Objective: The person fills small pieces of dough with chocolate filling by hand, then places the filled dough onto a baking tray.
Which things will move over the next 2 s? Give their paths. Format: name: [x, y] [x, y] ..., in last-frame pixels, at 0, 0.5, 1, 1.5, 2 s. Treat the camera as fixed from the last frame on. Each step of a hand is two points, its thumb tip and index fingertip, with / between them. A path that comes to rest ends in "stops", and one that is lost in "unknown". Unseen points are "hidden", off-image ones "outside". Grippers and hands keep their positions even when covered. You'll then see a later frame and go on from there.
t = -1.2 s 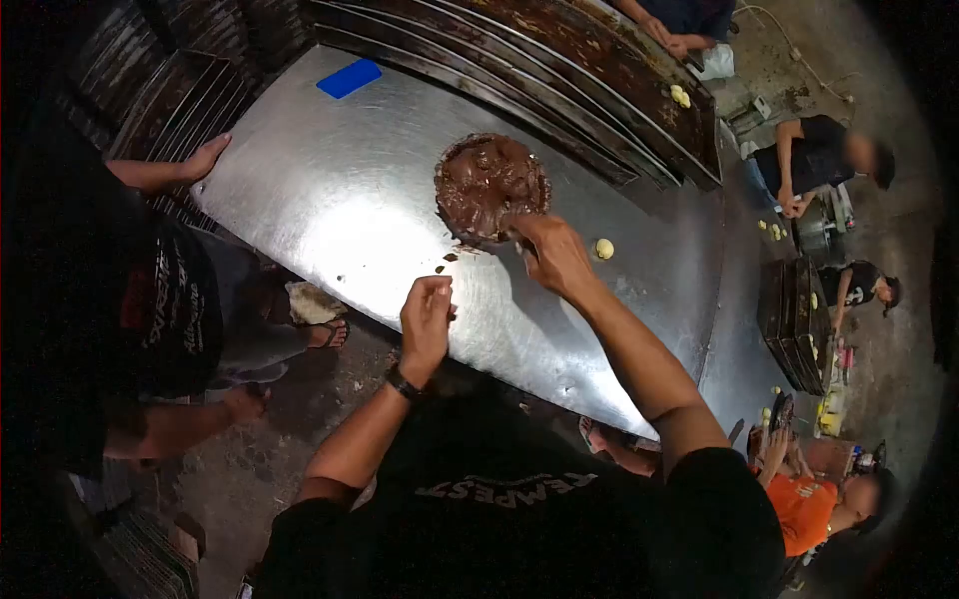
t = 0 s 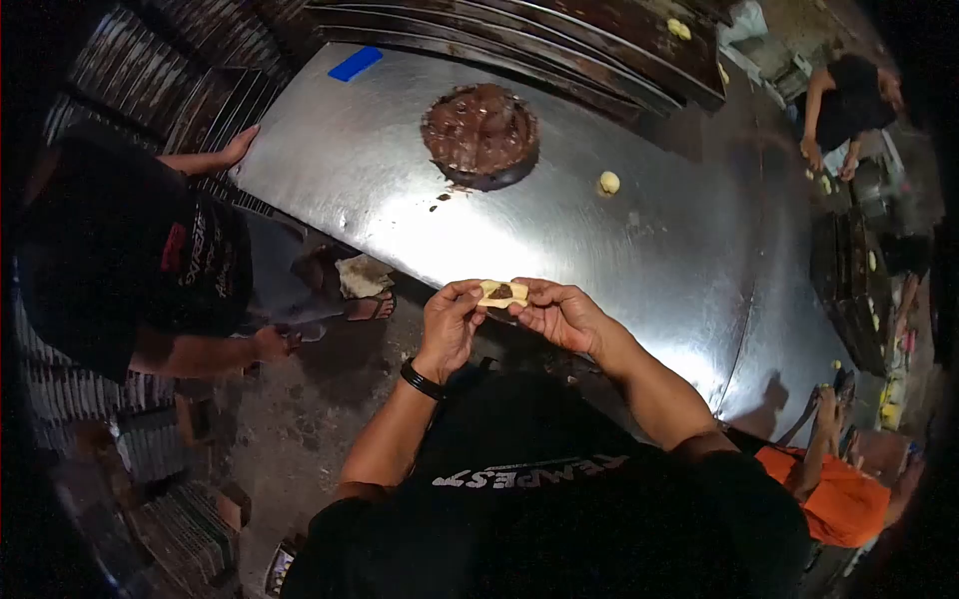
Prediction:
small pale yellow dough piece with chocolate filling: [502, 294] [495, 248] [617, 292] hidden hidden
left hand: [474, 288]/[483, 282] [466, 249]/[490, 239] [496, 274]/[499, 270] [432, 301]/[443, 295] [502, 261]/[510, 261]
right hand: [531, 294]/[513, 280] [503, 253]/[502, 242] [619, 325]/[629, 326] [622, 251]/[624, 245] [638, 266]/[641, 265]

